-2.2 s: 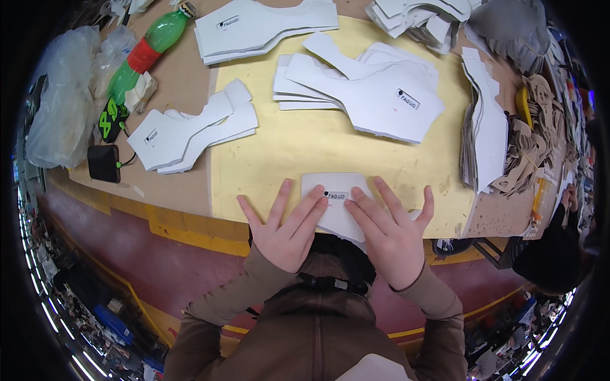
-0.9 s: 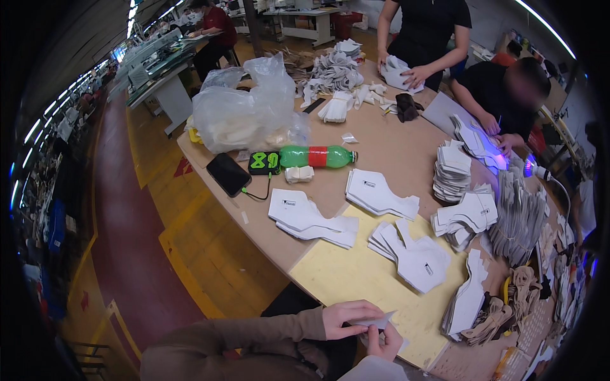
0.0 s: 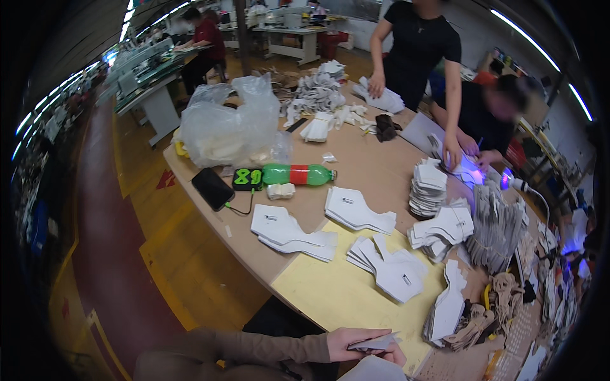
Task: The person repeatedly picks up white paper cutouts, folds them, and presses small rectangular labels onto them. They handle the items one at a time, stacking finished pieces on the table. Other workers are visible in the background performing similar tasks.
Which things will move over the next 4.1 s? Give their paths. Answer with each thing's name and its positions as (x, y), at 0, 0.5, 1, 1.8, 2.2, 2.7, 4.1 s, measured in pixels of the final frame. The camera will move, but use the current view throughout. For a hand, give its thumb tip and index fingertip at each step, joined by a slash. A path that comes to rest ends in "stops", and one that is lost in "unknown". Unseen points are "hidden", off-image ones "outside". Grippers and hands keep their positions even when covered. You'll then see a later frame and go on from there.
white shoe cutout with FAGUO label: (376, 343) (362, 338) (357, 343) (354, 343) (353, 343) (356, 341) (359, 338)
left hand: (369, 356)/(387, 332) (363, 335)/(365, 329) (358, 330)/(359, 327) (353, 334)/(358, 328) (354, 335)/(358, 329) (356, 333)/(358, 328) (356, 327)/(354, 321)
right hand: (376, 339)/(381, 328) (369, 339)/(374, 331) (363, 340)/(366, 336) (360, 342)/(361, 340) (359, 344)/(363, 339) (368, 345)/(371, 340) (373, 337)/(377, 337)

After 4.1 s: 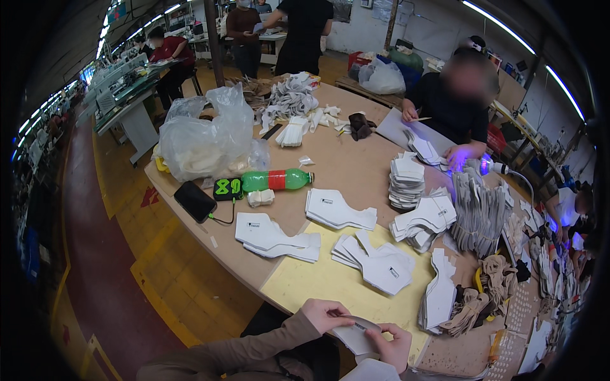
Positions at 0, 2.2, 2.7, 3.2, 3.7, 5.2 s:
white shoe cutout with FAGUO label: (355, 334) (343, 327) (344, 325) (348, 326) (361, 333) (375, 326)
left hand: (350, 323)/(348, 318) (315, 335)/(334, 325) (316, 338)/(338, 326) (322, 325)/(327, 301) (351, 326)/(359, 318) (334, 315)/(341, 307)
right hand: (368, 332)/(372, 332) (350, 342)/(350, 328) (350, 340)/(354, 327) (380, 345)/(382, 334) (368, 338)/(374, 329) (425, 340)/(429, 329)

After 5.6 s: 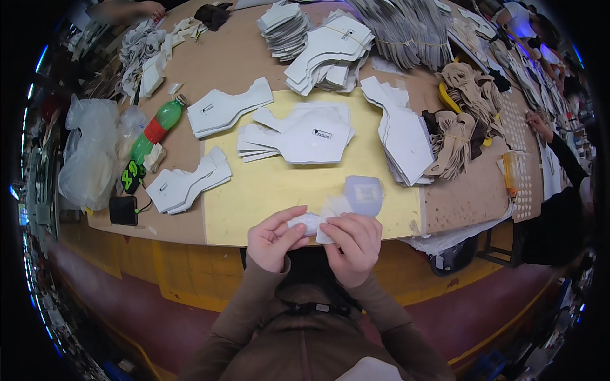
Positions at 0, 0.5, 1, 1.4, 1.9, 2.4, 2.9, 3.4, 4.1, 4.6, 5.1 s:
white shoe cutout with FAGUO label: (351, 202) (323, 215) (334, 213) (335, 214) (327, 214) (332, 212) (330, 207) (331, 211) (337, 211) stops
left hand: (299, 228)/(301, 208) (258, 218)/(257, 204) (322, 222)/(325, 206) (317, 224)/(325, 203) (306, 227)/(319, 205) (311, 227)/(322, 213) (311, 228)/(320, 217) (311, 225)/(323, 212) (327, 223)/(326, 199) (326, 229)/(323, 199) (352, 239)/(359, 207)
right hand: (321, 234)/(327, 227) (349, 208)/(349, 200) (350, 219)/(357, 196) (352, 219)/(354, 200) (338, 221)/(333, 205) (359, 213)/(356, 204) (323, 236)/(314, 224) (354, 215)/(353, 194) (360, 211)/(364, 189) (342, 224)/(346, 195) (375, 224)/(384, 196)

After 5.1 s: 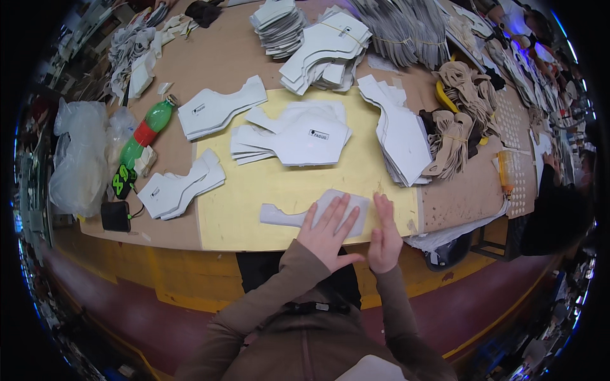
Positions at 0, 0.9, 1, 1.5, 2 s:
white shoe cutout with FAGUO label: (334, 212) (303, 218) (307, 219) (329, 215) (327, 216)
left hand: (350, 240)/(356, 207) (289, 216)/(291, 202) (292, 218)/(291, 201) (310, 228)/(318, 211) (313, 229)/(318, 211)
right hand: (373, 224)/(381, 196) (331, 234)/(331, 229) (334, 234)/(336, 230) (341, 223)/(340, 201) (339, 228)/(334, 206)

